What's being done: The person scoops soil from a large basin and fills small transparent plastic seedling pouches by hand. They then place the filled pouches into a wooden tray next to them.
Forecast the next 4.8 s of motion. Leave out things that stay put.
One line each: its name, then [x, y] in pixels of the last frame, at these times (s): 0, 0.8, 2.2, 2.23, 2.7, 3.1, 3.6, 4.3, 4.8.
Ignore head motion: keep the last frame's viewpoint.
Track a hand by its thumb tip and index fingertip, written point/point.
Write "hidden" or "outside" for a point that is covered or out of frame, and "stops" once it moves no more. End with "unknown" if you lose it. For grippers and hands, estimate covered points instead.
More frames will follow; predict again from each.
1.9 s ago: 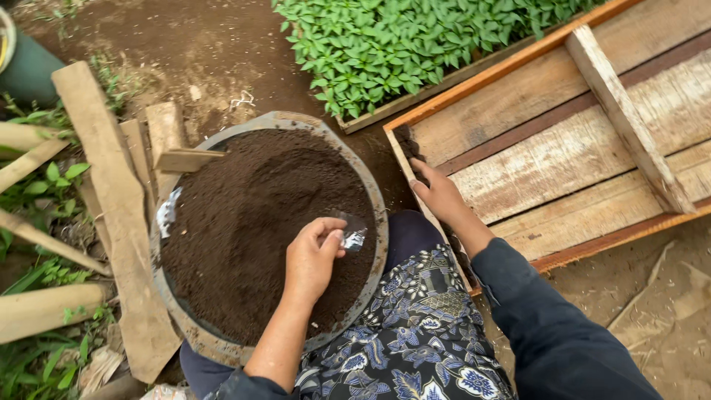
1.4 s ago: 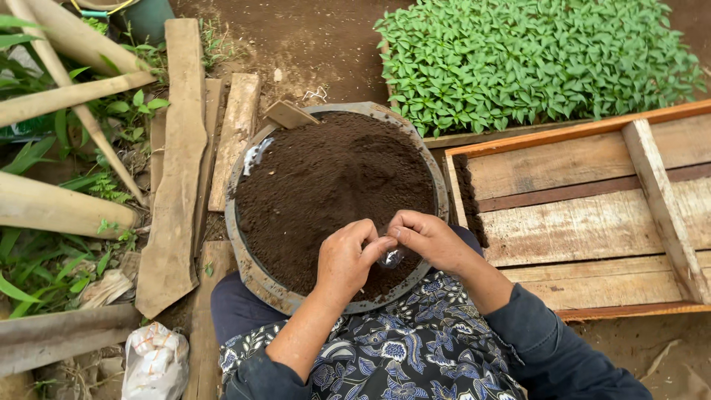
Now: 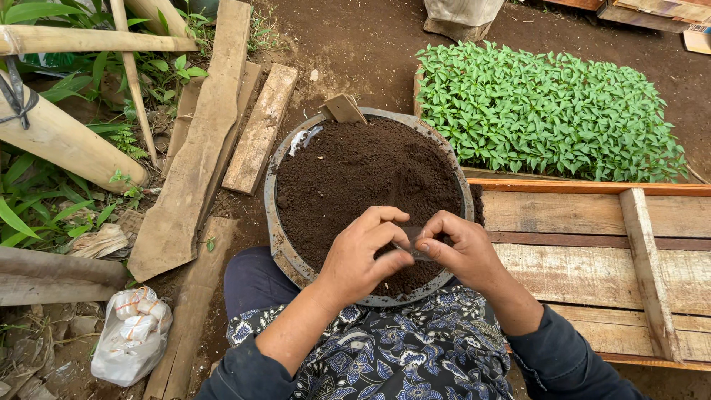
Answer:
small clear plastic seedling pouch: [412, 243] [400, 226] [373, 209] [371, 208] [386, 198] [401, 196] [494, 188] [483, 282] [492, 267]
left hand: [416, 256]/[404, 246] [389, 233]/[398, 222] [347, 193]/[362, 188] [345, 191]/[360, 188] [344, 184]/[378, 182] [356, 183]/[395, 175] [425, 174]/[438, 168] [396, 215]/[399, 216] [386, 216]/[388, 211]
right hand: [418, 241]/[424, 241] [431, 181]/[415, 183] [413, 227]/[421, 192] [406, 222]/[414, 190] [405, 198]/[395, 175] [410, 185]/[408, 177] [485, 192]/[490, 173] [483, 282]/[492, 276] [491, 268]/[501, 257]

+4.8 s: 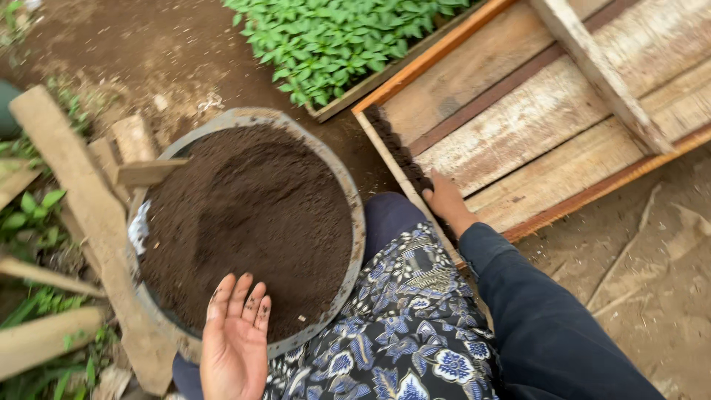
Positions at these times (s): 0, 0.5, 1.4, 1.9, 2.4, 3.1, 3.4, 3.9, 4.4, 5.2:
stack of flat shiny plastic pouches: [139, 228] [139, 228] [98, 240] [246, 323] [256, 326] [256, 349] stops
small clear plastic seedling pouch: hidden hidden hidden hidden hidden [248, 306] [234, 305] [224, 320] [217, 322] [215, 332]
left hand: [214, 305]/[231, 277] [145, 348]/[151, 330] [107, 248]/[100, 256] [225, 315]/[226, 306] [252, 314]/[237, 303] [236, 304]/[237, 298] [224, 342]/[198, 317] [192, 345]/[203, 328] [207, 340]/[190, 313] [208, 366]/[186, 335]
right hand: [426, 190]/[432, 168] [251, 385]/[231, 380] [257, 278]/[266, 283] [255, 254]/[257, 260] [251, 296]/[266, 294] [247, 291]/[253, 295] [255, 285]/[263, 290] [234, 300]/[241, 295] [226, 299]/[233, 300] [233, 299]/[242, 303]

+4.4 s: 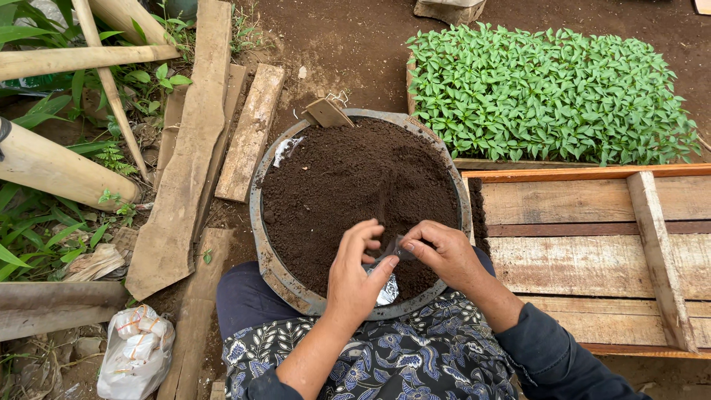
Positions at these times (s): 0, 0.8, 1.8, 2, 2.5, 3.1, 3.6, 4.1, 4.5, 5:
small clear plastic seedling pouch: [392, 251] [397, 256] [399, 239] [399, 236] [398, 228] [360, 223] [377, 221] [407, 202] [526, 212] [486, 295]
left hand: [394, 257]/[382, 231] [413, 274]/[393, 243] [403, 245]/[399, 232] [409, 241]/[396, 238] [396, 222]/[391, 201] [318, 214]/[352, 206] [333, 209]/[371, 201] [361, 191]/[393, 172] [393, 285]/[425, 290] [428, 256]/[429, 252]
right hand: [404, 240]/[404, 244] [410, 243]/[409, 251] [437, 162]/[409, 164] [425, 169]/[410, 178] [410, 235]/[413, 226] [386, 220]/[387, 197] [389, 209]/[385, 202] [396, 211]/[395, 187] [520, 214]/[528, 203] [488, 297]/[494, 287]

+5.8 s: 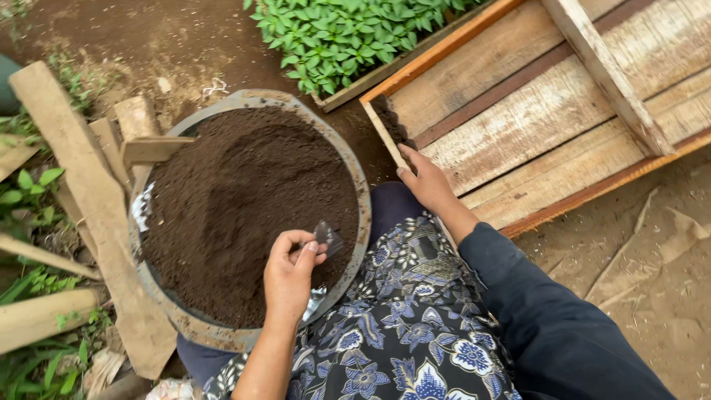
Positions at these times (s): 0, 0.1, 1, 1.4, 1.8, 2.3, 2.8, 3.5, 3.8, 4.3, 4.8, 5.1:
small clear plastic seedling pouch: [327, 239] [315, 238] [244, 294] [231, 281] [233, 285] [233, 272] [233, 259] [212, 274] [210, 261] [219, 238] [451, 130] [468, 206]
left hand: [312, 244]/[313, 238] [300, 245]/[299, 238] [242, 297]/[223, 291] [205, 292]/[215, 295] [211, 293]/[217, 284] [274, 263]/[270, 251] [232, 262]/[215, 236] [160, 291]/[195, 259] [172, 264]/[207, 233] [168, 255]/[204, 203] [299, 296]/[325, 276] [316, 284]/[326, 271]
right hand: [398, 171]/[401, 147] [343, 197]/[329, 165] [255, 281]/[261, 281] [254, 274]/[255, 262] [275, 200]/[270, 189] [207, 198]/[211, 218] [260, 258]/[256, 250] [245, 238]/[238, 211] [203, 258]/[189, 246] [209, 259]/[203, 221] [444, 137]/[455, 120] [463, 210]/[471, 207]

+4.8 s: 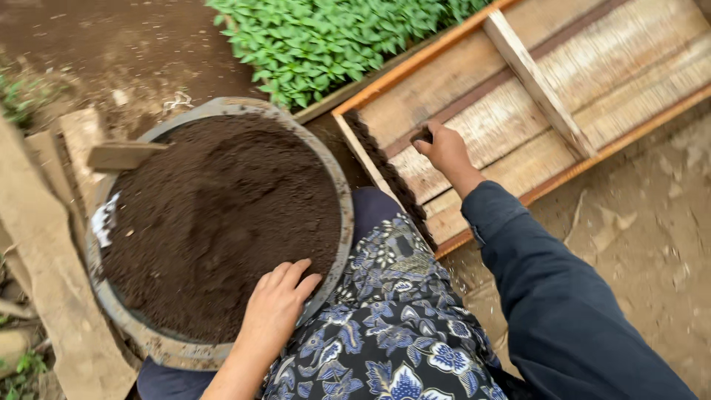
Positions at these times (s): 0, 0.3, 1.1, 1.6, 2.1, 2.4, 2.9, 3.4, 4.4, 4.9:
small clear plastic seedling pouch: [421, 137] [437, 209] hidden hidden hidden hidden hidden hidden hidden hidden
small clear plastic seedling pouch: hidden hidden hidden hidden [239, 311] [228, 312] [205, 307] [211, 303] [232, 267] [241, 251]
left hand: [288, 301]/[315, 277] [305, 287]/[314, 273] [273, 249]/[276, 238] [243, 261]/[239, 260] [252, 322]/[235, 292] [223, 303]/[221, 296] [218, 313]/[192, 314] [170, 294]/[206, 293] [253, 264]/[251, 252] [243, 252]/[235, 229]
right hand: [415, 143]/[423, 128] [433, 213]/[440, 210] [414, 201]/[425, 180] [261, 268]/[254, 259] [252, 308]/[258, 303] [229, 303]/[230, 294] [221, 280]/[225, 292] [206, 287]/[212, 285] [213, 179]/[211, 193] [264, 258]/[254, 247]

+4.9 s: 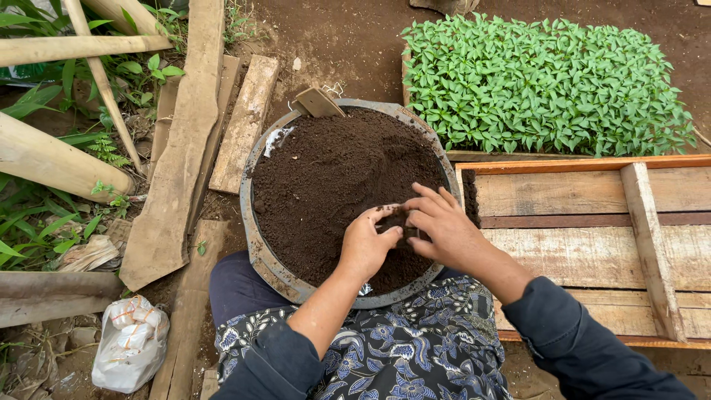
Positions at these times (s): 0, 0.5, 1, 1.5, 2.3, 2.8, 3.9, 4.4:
small clear plastic seedling pouch: [392, 226] [362, 233] [348, 213] [370, 206] [529, 231] [483, 318] hidden hidden
small clear plastic seedling pouch: hidden [377, 264] [377, 264] [377, 264] [457, 270] [541, 232] [441, 232] [376, 221]
left hand: [398, 227]/[395, 207] [334, 227]/[352, 217] [298, 206]/[341, 198] [319, 200]/[365, 182] [413, 271]/[448, 251] [440, 241]/[441, 236] [406, 232]/[400, 232] [386, 225]/[382, 230]
right hand: [412, 241]/[410, 228] [385, 225]/[382, 196] [381, 204]/[377, 188] [377, 197]/[376, 185] [520, 235]/[529, 226] [482, 326]/[490, 317] [414, 227]/[403, 235] [387, 233]/[391, 231]

